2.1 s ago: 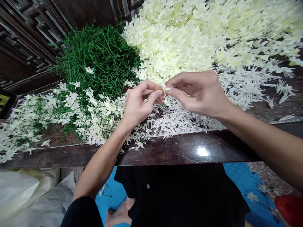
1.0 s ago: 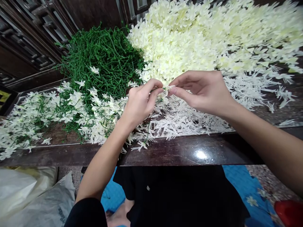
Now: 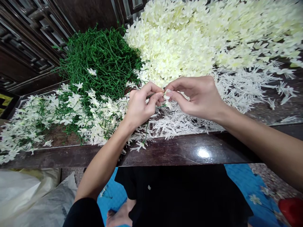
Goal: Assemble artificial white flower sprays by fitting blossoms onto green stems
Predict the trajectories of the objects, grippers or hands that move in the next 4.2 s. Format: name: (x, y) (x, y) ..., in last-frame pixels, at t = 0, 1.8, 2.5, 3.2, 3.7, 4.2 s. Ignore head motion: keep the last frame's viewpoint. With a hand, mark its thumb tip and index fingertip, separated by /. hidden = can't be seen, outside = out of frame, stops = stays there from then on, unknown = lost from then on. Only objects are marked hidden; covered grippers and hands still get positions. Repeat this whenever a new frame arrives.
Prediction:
green sprig with white blossoms: (165, 98) (131, 86) hidden hidden hidden hidden
thin branched green stem: hidden hidden hidden hidden (140, 69) (158, 91)
left hand: (161, 93)/(162, 98) (129, 87)/(135, 80) unknown
right hand: (165, 94)/(165, 100) (174, 82)/(169, 87) (174, 82)/(169, 86) (172, 86)/(170, 92) (172, 86)/(169, 92) (172, 89)/(170, 94)

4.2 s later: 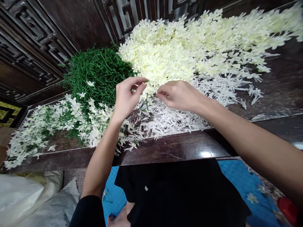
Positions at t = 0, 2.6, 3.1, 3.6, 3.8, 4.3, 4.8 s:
thin branched green stem: (146, 98) (156, 103) (156, 103) (155, 102) (154, 102) (153, 101) (152, 98)
left hand: (143, 84)/(149, 82) (138, 100)/(148, 96) (142, 99)/(149, 95) (142, 100)/(149, 98) (142, 100)/(149, 98) (144, 100)/(150, 97) (144, 97)/(148, 97)
right hand: (159, 95)/(159, 99) (159, 100)/(156, 102) (158, 100)/(156, 102) (159, 101)/(158, 104) (161, 100)/(156, 104) (157, 99)/(153, 98) (155, 99)/(155, 98)

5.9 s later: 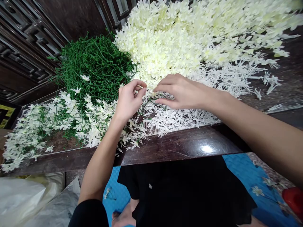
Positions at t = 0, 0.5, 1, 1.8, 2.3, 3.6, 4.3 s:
small white blossom: hidden hidden hidden (149, 87) (150, 88) (153, 91) (153, 92)
left hand: (143, 90)/(147, 89) (149, 97)/(153, 97) (143, 90)/(146, 92) (144, 86)/(148, 83) (146, 86)/(150, 85) (151, 88)/(152, 88) (152, 89)/(153, 89)
right hand: (155, 100)/(153, 95) (168, 86)/(162, 89) (167, 84)/(162, 89) (167, 84)/(161, 87) (164, 83)/(162, 87) (154, 96)/(155, 97) (158, 110)/(157, 107)

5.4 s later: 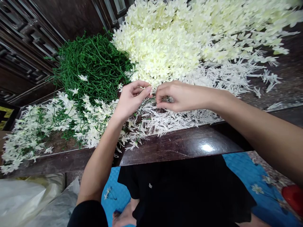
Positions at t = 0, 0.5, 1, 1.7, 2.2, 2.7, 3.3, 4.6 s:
left hand: (151, 89)/(152, 89) (153, 89)/(153, 89) (153, 89)/(153, 90) (153, 90)/(153, 90) (152, 90)/(152, 90) (152, 90)/(153, 90) (152, 91)/(153, 91) (146, 98)/(146, 95)
right hand: (157, 107)/(161, 109) (153, 97)/(156, 100) (153, 102)/(154, 100) (156, 101)/(155, 104) (157, 114)/(162, 113) (157, 113)/(160, 113) (156, 106)/(162, 108) (159, 107)/(160, 109)

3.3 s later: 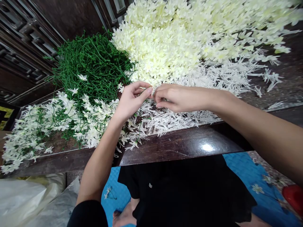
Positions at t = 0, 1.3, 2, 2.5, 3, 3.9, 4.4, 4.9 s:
left hand: (152, 90)/(153, 91) (146, 97)/(146, 95) (147, 98)/(150, 99) (149, 92)/(151, 98) (152, 92)/(155, 96) stops

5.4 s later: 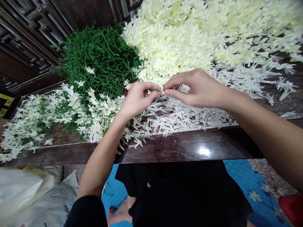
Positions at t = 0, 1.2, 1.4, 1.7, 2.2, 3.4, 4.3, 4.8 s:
small white blossom: (161, 91) (163, 93) (163, 93) (163, 93) (163, 93) (165, 92) (167, 94) (167, 94)
white plastic stamen piece: (163, 91) (164, 93) (164, 93) (165, 93) (165, 93) (167, 93) (171, 97) (171, 98)
left hand: (159, 92)/(162, 93) (158, 95)/(163, 96) (159, 95)/(163, 96) (158, 95)/(163, 96) (158, 96)/(163, 96) (165, 93)/(163, 86) (176, 96)/(165, 98) (176, 98)/(165, 100)
right hand: (164, 93)/(160, 98) (165, 94)/(161, 99) (166, 95)/(161, 99) (166, 95)/(161, 99) (166, 95)/(160, 99) (164, 99)/(161, 98) (170, 104)/(170, 101) (169, 105)/(170, 102)

